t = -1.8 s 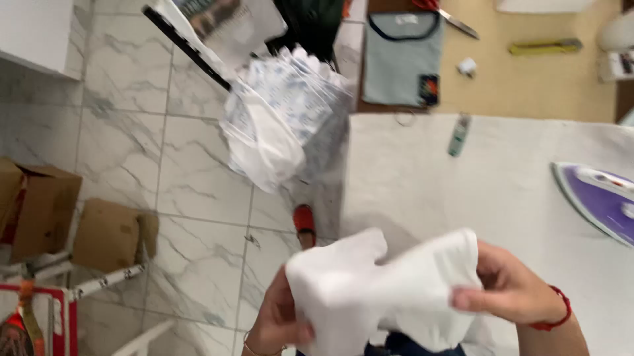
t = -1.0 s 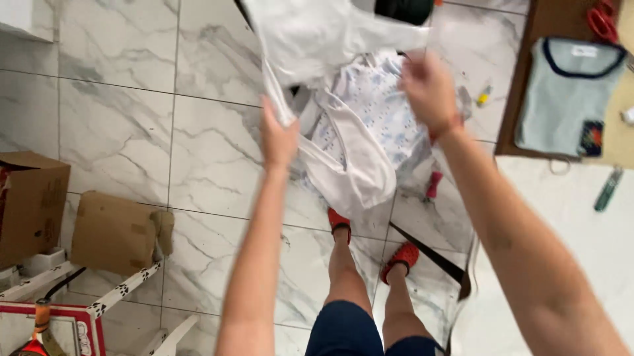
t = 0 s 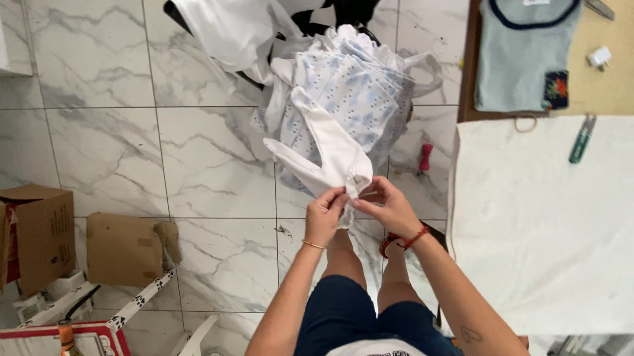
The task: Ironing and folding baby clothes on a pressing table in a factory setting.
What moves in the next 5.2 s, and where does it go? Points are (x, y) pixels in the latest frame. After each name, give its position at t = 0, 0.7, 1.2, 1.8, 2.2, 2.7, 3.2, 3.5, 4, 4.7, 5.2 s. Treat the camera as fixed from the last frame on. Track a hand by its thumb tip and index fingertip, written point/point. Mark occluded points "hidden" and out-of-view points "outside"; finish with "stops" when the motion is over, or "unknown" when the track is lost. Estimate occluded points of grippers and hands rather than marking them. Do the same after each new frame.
white baby pants: (335, 158) (350, 160) (476, 74) (455, 136) (336, 57) (343, 92) stops
cloud-print baby blanket: (352, 99) (352, 99) (331, 124) (331, 128) (341, 165) (426, 316) (509, 281) (507, 268) (513, 278) (505, 265) (509, 269)
left hand: (346, 194)/(347, 190) (367, 201)/(378, 188) (332, 197)/(332, 189) (312, 167)/(289, 152) (336, 191)/(334, 162) outside/(427, 341) (487, 316)/(484, 289) (476, 329)/(502, 316) (491, 327)/(502, 323) (490, 333)/(466, 319) (483, 319)/(453, 310)
right hand: (354, 203)/(363, 187) (374, 186)/(371, 169) (514, 75)/(504, 50) (500, 112)/(492, 99) (383, 106)/(386, 63) (508, 245)/(462, 236) outside (603, 328)/(616, 321) outside (629, 320)/(633, 317) outside

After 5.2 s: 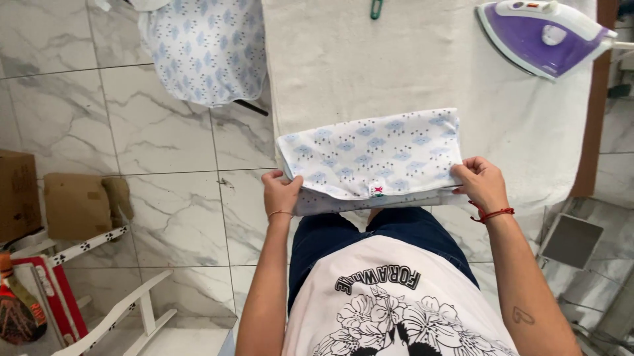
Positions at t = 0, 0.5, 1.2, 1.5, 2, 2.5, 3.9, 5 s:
cloud-print baby blanket: (371, 160) (372, 158) (371, 158) (372, 156) (381, 161) (462, 34) (404, 76) (380, 112)
left hand: (302, 178)/(281, 176) (300, 181)/(295, 184) (309, 185)/(300, 183) (314, 181)/(307, 185) (307, 175)/(299, 173) (230, 68)/(207, 55) (283, 97)/(275, 74) (327, 193)/(327, 200)
right hand: (452, 168)/(458, 168) (443, 169)/(449, 169) (444, 175)/(453, 176) (449, 173)/(455, 176) (463, 176)/(470, 170) outside (568, 92)/(560, 61) (554, 25)/outside

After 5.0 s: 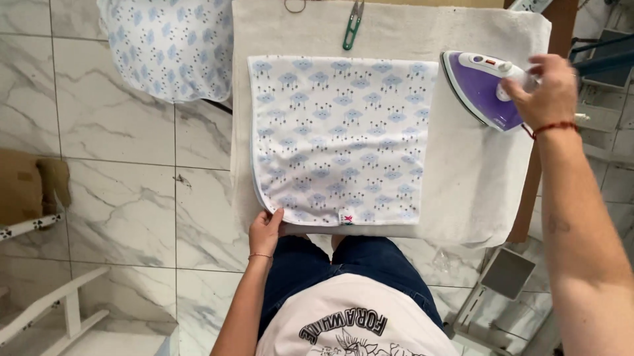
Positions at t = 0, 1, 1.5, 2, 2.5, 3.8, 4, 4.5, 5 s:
cloud-print baby blanket: (340, 140) (327, 131) (323, 136) (320, 137) (320, 137) (344, 128) (337, 129) (339, 136) (335, 137)
purple and white iron: (490, 89) (359, 168) (325, 112) (274, 109) (252, 173) (288, 62) (360, 77) (372, 70) (433, 72)
left hand: (281, 211)/(281, 217) (280, 209)/(280, 213) (267, 204)/(265, 206) (242, 217)/(244, 219) (218, 219)/(221, 219) (256, 57)/(251, 61) (256, 57)/(251, 62) (251, 57)/(247, 61) (249, 59)/(245, 62)
right hand: (508, 84)/(533, 65) (371, 187)/(363, 162) (330, 121)/(334, 93) (295, 112)/(298, 91) (274, 193)/(262, 174) (289, 76)/(309, 53) (359, 92)/(383, 76) (339, 82)/(362, 67) (408, 83)/(427, 78)

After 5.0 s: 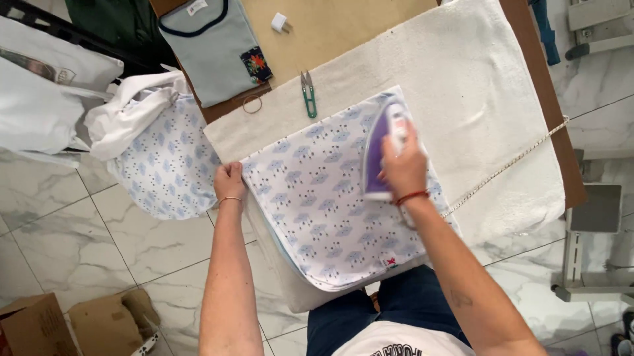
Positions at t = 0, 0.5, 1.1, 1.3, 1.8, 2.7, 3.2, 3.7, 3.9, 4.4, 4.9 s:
cloud-print baby blanket: (342, 188) (347, 191) (357, 187) (360, 187) (348, 189) stops
purple and white iron: (389, 146) (336, 162) (427, 230) (421, 224) (400, 129) (377, 171) (376, 184) (365, 170) (385, 217) (410, 197) (505, 168)
left hand: (239, 162)/(237, 165) (238, 162)/(236, 166) (380, 100)/(396, 91) (396, 88)/(400, 88) (378, 61)/(383, 59) (290, 193)/(269, 176) (279, 196)/(262, 181) (275, 198)/(260, 183) (274, 200)/(262, 183) (276, 202)/(264, 185) (352, 290)/(343, 280)
right hand: (378, 139)/(394, 121) (323, 163)/(335, 137) (431, 231)/(442, 205) (428, 231)/(440, 200) (411, 121)/(420, 96) (363, 170)/(365, 137) (363, 195)/(349, 174) (349, 188)/(335, 162) (368, 238)/(352, 227) (408, 215)/(382, 200) (502, 174)/(514, 150)

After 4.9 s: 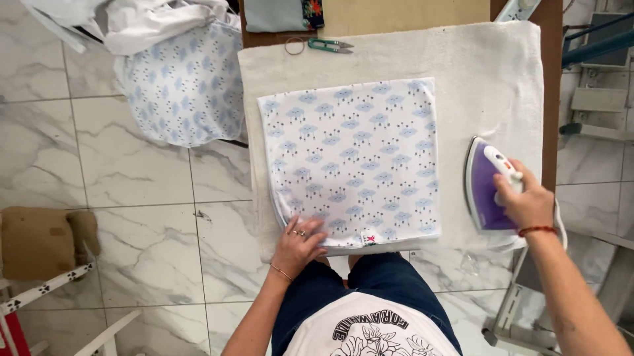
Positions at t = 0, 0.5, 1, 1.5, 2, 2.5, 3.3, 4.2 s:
cloud-print baby blanket: (352, 162) (353, 161) (352, 153) (351, 104) (348, 101) (341, 102) (344, 128) (331, 123)
purple and white iron: (493, 184) (497, 178) (497, 178) (497, 178) (497, 178) (500, 173) (394, 199) (315, 200)
left hand: (329, 246)/(323, 235) (309, 230)/(313, 230) (277, 136)/(281, 146) outside (272, 17)/(257, 2) (282, 212)/(273, 205) (296, 231)/(291, 236) (257, 245)/(255, 239)
right hand: (496, 179)/(511, 163) (422, 223)/(438, 220) (473, 129)/(473, 129) outside outside (498, 167)/(532, 163) (387, 210)/(377, 189) (321, 221)/(307, 202)

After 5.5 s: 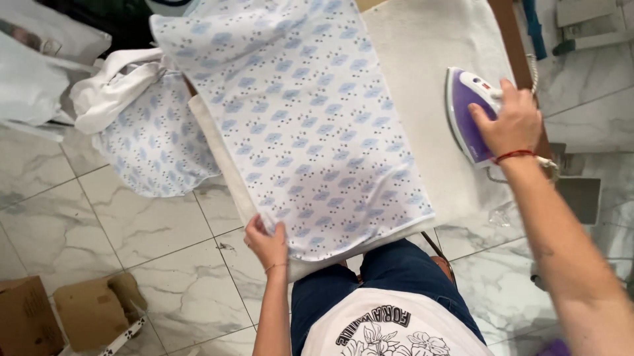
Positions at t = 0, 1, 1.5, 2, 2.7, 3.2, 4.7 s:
cloud-print baby blanket: (302, 124) (301, 127) (312, 176) (328, 253) (313, 146) (315, 155) (320, 167)
left hand: (278, 222)/(257, 215) (296, 237)/(280, 238) (209, 276)/(206, 274) outside (214, 129)/(217, 131) (274, 247)/(271, 249) (334, 270)/(318, 243)
right hand: (468, 108)/(501, 79) (437, 181)/(440, 185) (510, 168)/(527, 134) (566, 225)/(563, 224) (367, 50)/(368, 51) (404, 187)/(410, 184) (423, 247)/(424, 236)

